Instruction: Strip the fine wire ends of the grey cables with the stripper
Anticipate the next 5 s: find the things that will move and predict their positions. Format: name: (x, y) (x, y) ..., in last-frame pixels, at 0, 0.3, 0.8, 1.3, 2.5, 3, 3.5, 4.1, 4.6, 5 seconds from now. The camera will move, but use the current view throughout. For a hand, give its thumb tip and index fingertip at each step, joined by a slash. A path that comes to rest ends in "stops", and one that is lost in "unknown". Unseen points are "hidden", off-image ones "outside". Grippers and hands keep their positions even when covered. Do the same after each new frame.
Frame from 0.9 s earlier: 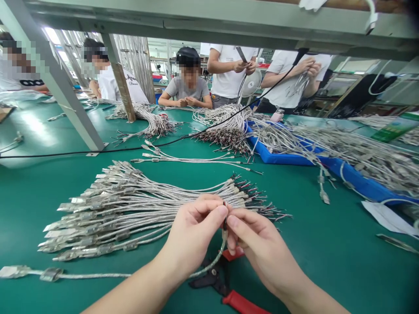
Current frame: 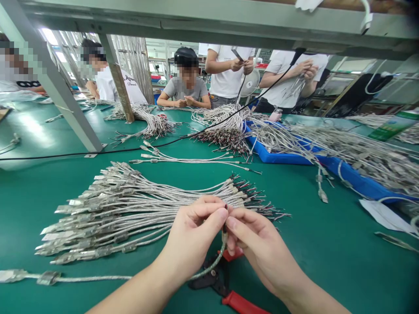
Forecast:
grey USB cable: (126, 278) (126, 278) (127, 278) (125, 278) (144, 267) stops
left hand: (228, 209)/(237, 220) (233, 215)/(237, 211) (229, 210)/(229, 216) (231, 209)/(232, 220) (243, 221)/(236, 229) (241, 221)/(238, 219) (232, 215)/(230, 221) (230, 212)/(225, 218) (233, 211)/(226, 218) (235, 209)/(224, 221)
right hand: (226, 215)/(224, 226) (227, 215)/(225, 224) (225, 214)/(223, 224) (223, 215)/(224, 226) (242, 202)/(244, 212) (236, 204)/(236, 215) (232, 209)/(231, 218) (231, 207)/(229, 217) (232, 209)/(230, 218) (234, 210)/(229, 213)

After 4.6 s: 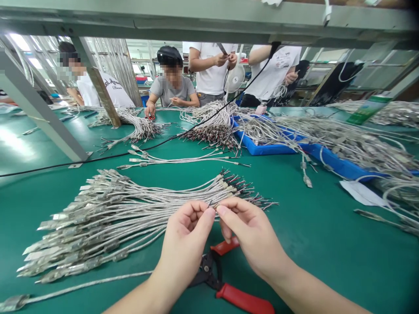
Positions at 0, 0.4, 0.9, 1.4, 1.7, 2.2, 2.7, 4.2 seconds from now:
grey USB cable: (132, 276) (131, 277) (135, 278) (132, 275) (130, 276) (137, 270) (137, 275) (221, 208)
left hand: (217, 208)/(212, 216) (218, 206)/(211, 218) (221, 206)/(213, 218) (214, 202)/(207, 215) (219, 207)/(211, 215) (224, 217)/(225, 224) (216, 211)/(217, 219) (226, 214)/(223, 224)
right hand: (216, 206)/(216, 215) (218, 207)/(215, 210) (226, 195)/(230, 204) (214, 206)/(212, 210) (215, 207)/(215, 212) (220, 198)/(225, 211) (219, 199)/(223, 213) (232, 187)/(236, 199)

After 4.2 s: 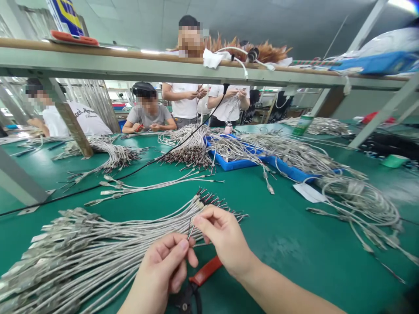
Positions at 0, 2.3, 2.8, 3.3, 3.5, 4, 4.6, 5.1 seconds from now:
grey USB cable: (189, 232) hidden hidden (185, 232) (185, 231) (183, 236) outside outside

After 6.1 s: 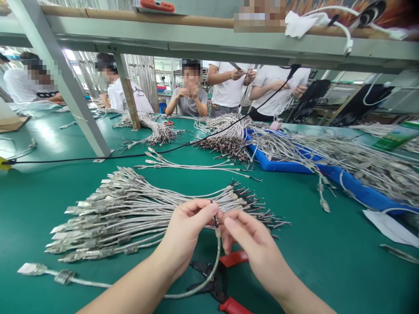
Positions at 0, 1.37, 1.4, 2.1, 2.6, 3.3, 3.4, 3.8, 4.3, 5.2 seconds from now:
grey USB cable: (110, 287) (136, 284) (136, 284) (133, 286) (132, 286) (131, 286) (130, 289) (128, 287) (102, 302) (118, 293)
red-handled wire stripper: (223, 286) (223, 286) (223, 286) (223, 286) (223, 286) (223, 286) (223, 286) (223, 286) (223, 286) (250, 198)
left hand: (218, 204)/(217, 213) (229, 215)/(224, 225) (229, 215)/(223, 225) (227, 214)/(222, 223) (229, 215)/(222, 224) (225, 213)/(222, 225) (227, 214)/(222, 224) (229, 214)/(221, 224) (221, 203)/(212, 216) (231, 211)/(222, 222)
right hand: (224, 216)/(221, 227) (229, 210)/(228, 221) (230, 209)/(228, 221) (227, 212)/(226, 220) (226, 212)/(228, 221) (227, 212)/(229, 221) (227, 211)/(229, 221) (229, 209)/(230, 221) (240, 298)/(224, 243) (233, 214)/(235, 208)

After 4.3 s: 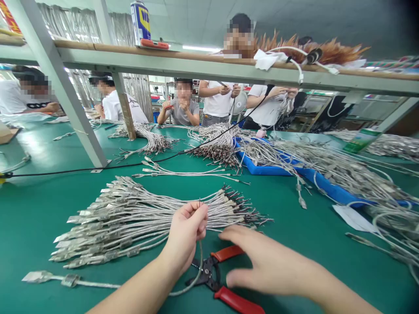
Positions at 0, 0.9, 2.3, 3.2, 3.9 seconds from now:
grey USB cable: (118, 287) (130, 279) (161, 277) stops
red-handled wire stripper: (217, 279) (235, 198) (221, 216) (212, 224) (213, 225)
left hand: (212, 202)/(205, 214) (221, 209)/(214, 219) (194, 191)/(194, 199) (197, 200)/(195, 205) (196, 200)/(195, 205)
right hand: (230, 281)/(217, 239) (222, 212)/(224, 207) (229, 214)/(214, 228) (218, 225)/(211, 237) (216, 225)/(207, 225)

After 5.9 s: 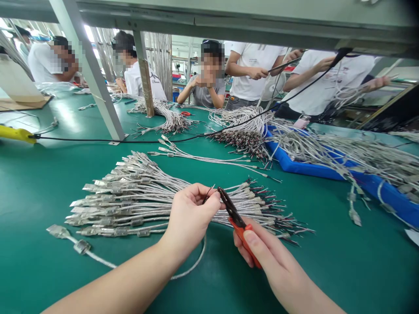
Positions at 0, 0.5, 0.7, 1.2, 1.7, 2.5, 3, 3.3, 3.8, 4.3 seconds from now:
grey USB cable: (174, 277) (175, 278) (174, 277) (175, 277) (175, 277) (159, 288) (160, 287) (207, 285) (237, 299) (219, 294)
red-handled wire stripper: (239, 225) (239, 225) (239, 224) (239, 224) (240, 224) (252, 216) (378, 194) (277, 212) (293, 216) (292, 215)
left hand: (224, 191)/(221, 197) (223, 192)/(219, 197) (222, 192)/(219, 197) (222, 192)/(220, 198) (223, 193)/(220, 197) (227, 188)/(222, 194) (219, 184)/(218, 192) (243, 207)/(237, 207) (263, 228)/(249, 234) (270, 234)/(260, 249)
right hand: (243, 226)/(231, 234) (243, 227)/(230, 231) (243, 227)/(231, 230) (243, 228)/(230, 225) (242, 228)/(230, 223) (256, 222)/(249, 199) (386, 182)/(326, 172) (255, 219)/(254, 218) (266, 224)/(265, 226) (265, 220)/(272, 223)

